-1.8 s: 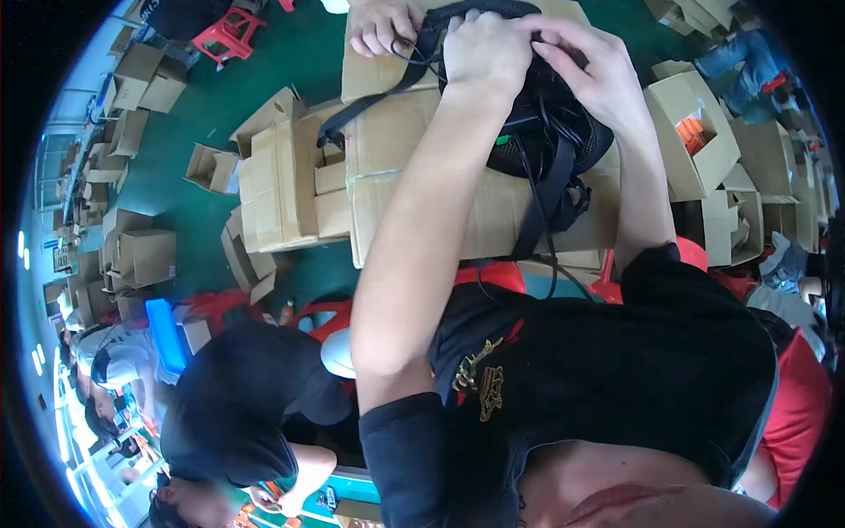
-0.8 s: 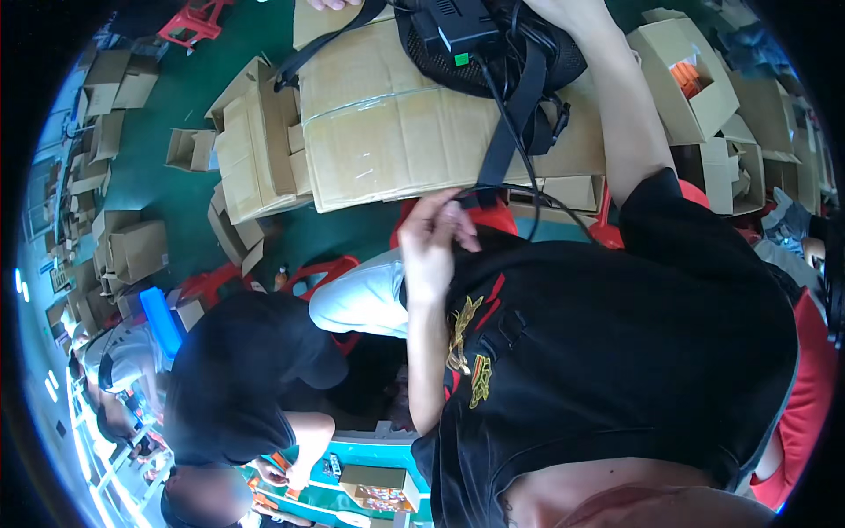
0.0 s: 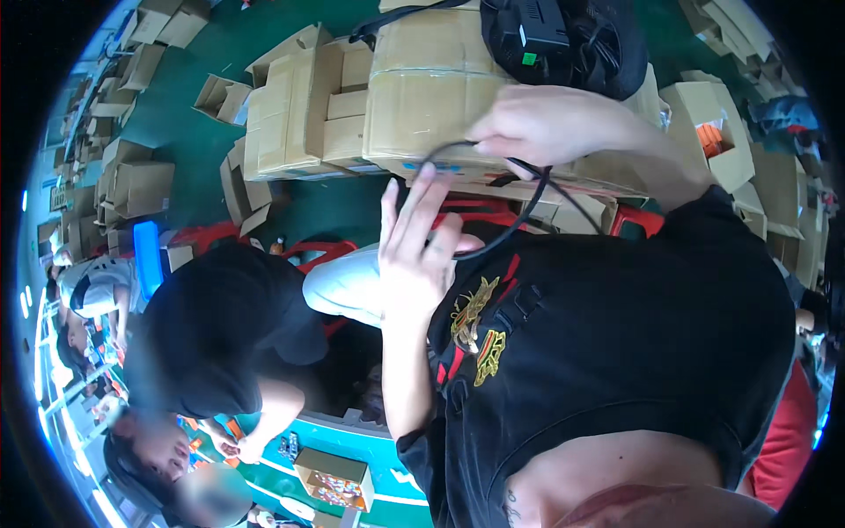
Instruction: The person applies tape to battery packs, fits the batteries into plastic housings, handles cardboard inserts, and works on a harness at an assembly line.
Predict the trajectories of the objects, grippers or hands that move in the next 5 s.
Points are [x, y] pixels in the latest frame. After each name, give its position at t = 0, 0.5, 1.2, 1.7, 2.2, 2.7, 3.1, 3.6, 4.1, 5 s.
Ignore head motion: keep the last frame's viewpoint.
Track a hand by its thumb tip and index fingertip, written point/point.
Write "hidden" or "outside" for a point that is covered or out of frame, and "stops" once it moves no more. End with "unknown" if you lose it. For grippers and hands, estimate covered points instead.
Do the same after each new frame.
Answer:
black cable: [459, 144] [480, 123] [508, 141] [510, 131] [509, 125] [514, 132] [505, 133] [518, 120] [504, 148] hidden
left hand: [471, 230]/[459, 205] [536, 187]/[539, 209] [575, 198]/[561, 207] [566, 194]/[558, 195] [564, 190]/[552, 193] [566, 203]/[556, 204] [564, 211]/[571, 209] [558, 211]/[571, 204] [538, 207]/[558, 191] [531, 209]/[547, 190]
right hand: [480, 158]/[497, 158] [488, 117]/[486, 103] [505, 118]/[499, 112] [511, 107]/[513, 105] [506, 99]/[520, 100] [511, 106]/[521, 105] [502, 132]/[525, 119] [458, 113]/[462, 104] [406, 148]/[429, 134] [392, 133]/[413, 132]

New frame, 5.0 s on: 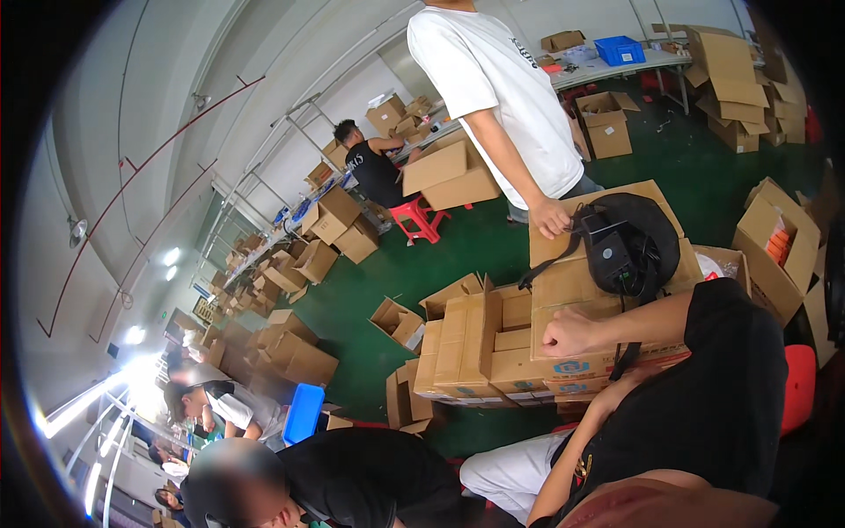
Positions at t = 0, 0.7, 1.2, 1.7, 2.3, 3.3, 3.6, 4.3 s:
left hand: [645, 388]/[655, 372] [655, 384]/[661, 372] [642, 374]/[650, 364] [640, 387]/[647, 383] [646, 390]/[653, 387] [636, 376]/[642, 375] [642, 370]/[648, 362] outside
right hand: [545, 349]/[558, 348] [548, 343]/[555, 341] [512, 362]/[517, 360] [504, 348]/[513, 352] [506, 346]/[513, 350] [512, 353]/[520, 357] [502, 388]/[513, 391] outside

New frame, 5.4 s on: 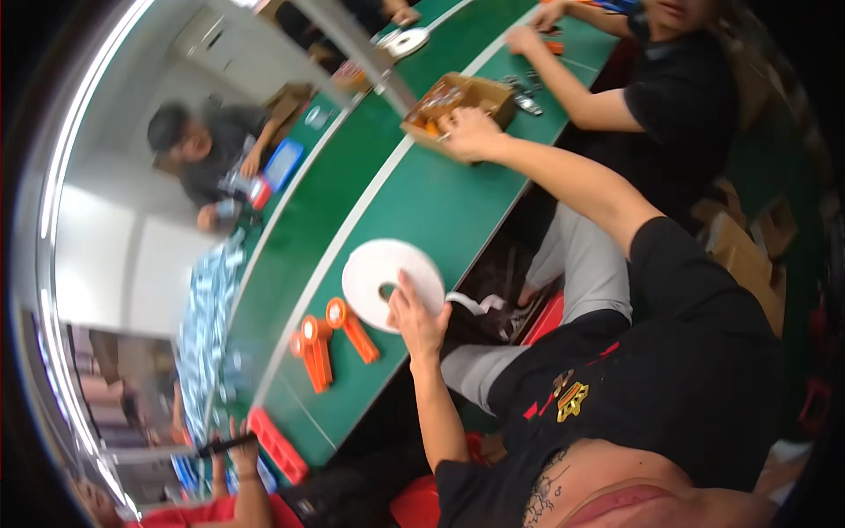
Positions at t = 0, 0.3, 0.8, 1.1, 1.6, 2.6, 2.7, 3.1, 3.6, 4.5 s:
white tape roll: [392, 286] [388, 285] [387, 290] [385, 297] [382, 286] [386, 269] [385, 270] [366, 281] [365, 271] [355, 278]
bunch of orange batteries: [436, 128] [435, 125] [443, 129] [437, 127] [435, 122] [424, 76] [410, 80] [419, 171] [423, 179] [420, 191]
brown cardboard divider: [459, 106] [460, 110] [463, 108] [459, 110] [461, 106] [404, 49] [389, 62] [391, 159] [381, 147] [397, 156]
left hand: [447, 306]/[395, 274] [442, 292]/[396, 276] [440, 295]/[393, 281] [440, 297]/[390, 288] [430, 298]/[387, 279] [436, 278]/[389, 258] [433, 280]/[384, 259] [407, 292]/[358, 276] [402, 287]/[356, 267] [381, 295]/[343, 277]
right hand: [443, 145]/[444, 125] [436, 144]/[430, 121] [436, 136]/[439, 135] [445, 146]/[447, 143] [435, 146]/[424, 143] [401, 48]/[410, 45] [387, 51]/[395, 59] [397, 159]/[396, 153] [394, 152]/[391, 144] [399, 128]/[409, 127]

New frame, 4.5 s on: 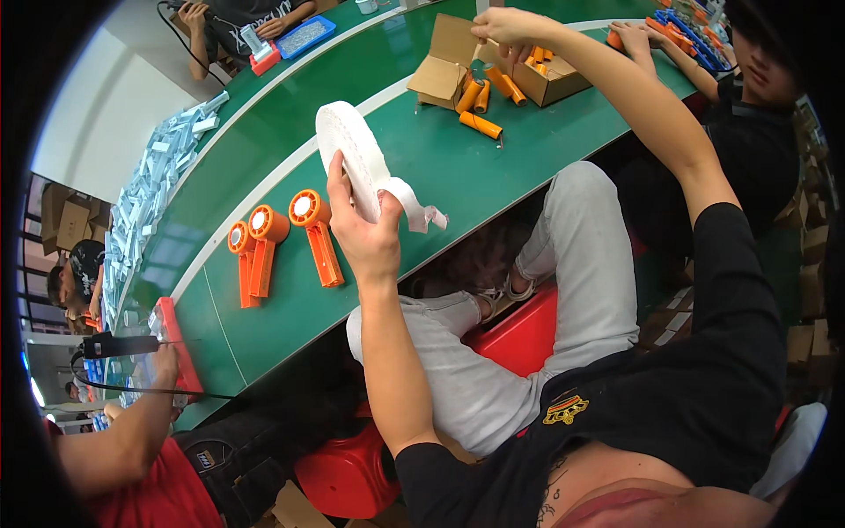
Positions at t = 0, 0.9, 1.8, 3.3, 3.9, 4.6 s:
white tape roll: [354, 164] [420, 177] [462, 191] stops
brown cardboard divider: [456, 59] [574, 55] [797, 281] hidden hidden hidden
left hand: [386, 195]/[341, 154] [488, 183]/[449, 125] unknown
right hand: [477, 31]/[485, 38] [646, 63]/[627, 51] [809, 304]/[803, 283] [692, 334]/[682, 307] [667, 350]/[673, 321] [673, 351]/[676, 331]

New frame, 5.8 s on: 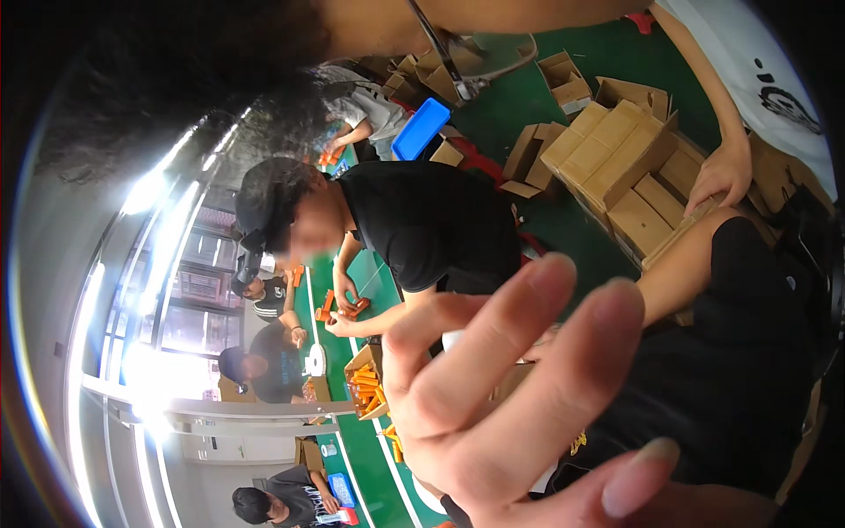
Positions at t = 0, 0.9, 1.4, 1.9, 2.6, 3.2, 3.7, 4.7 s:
brown cardboard divider: hidden hidden hidden hidden [490, 376] [493, 374] [535, 405] [496, 375]
left hand: [604, 395]/[617, 364] [593, 390]/[615, 358] [552, 383]/[580, 385] [588, 399]/[566, 325] [571, 407]/[564, 349] outside [527, 417]/[508, 380] [500, 380]/[498, 375]
right hand: [533, 386]/[533, 365] [536, 388]/[536, 366] [537, 387]/[539, 366] [537, 386]/[544, 362] [534, 382]/[532, 360] [544, 377]/[541, 362] [554, 399]/[550, 394] [507, 371]/[493, 347]

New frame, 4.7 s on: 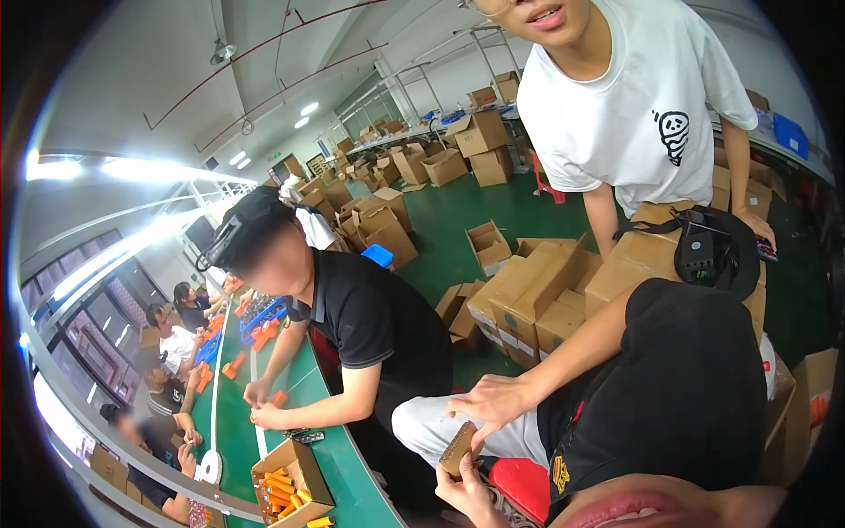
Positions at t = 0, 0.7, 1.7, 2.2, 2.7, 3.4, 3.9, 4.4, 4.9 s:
brown cardboard divider: [459, 450] [473, 444] [478, 432] [494, 426] [501, 445] [450, 457] [468, 440] [467, 446] [444, 437]
folded cardboard piece: hidden hidden hidden hidden [512, 416] [481, 363] [473, 389] [476, 387] [471, 374]
left hand: [465, 454]/[461, 452] [484, 443]/[444, 441] [501, 453]/[456, 433] [508, 437]/[480, 423] [511, 443]/[510, 433] [454, 451]/[430, 423] [478, 437]/[447, 422] [483, 436]/[450, 425] [453, 425]/[422, 408]
right hand: [471, 443]/[454, 416] [491, 450]/[461, 435] [499, 417]/[464, 420] [516, 413]/[486, 415] [522, 422]/[483, 431] [472, 358]/[443, 375] [479, 405]/[449, 397] [480, 400]/[448, 394] [476, 387]/[445, 381]

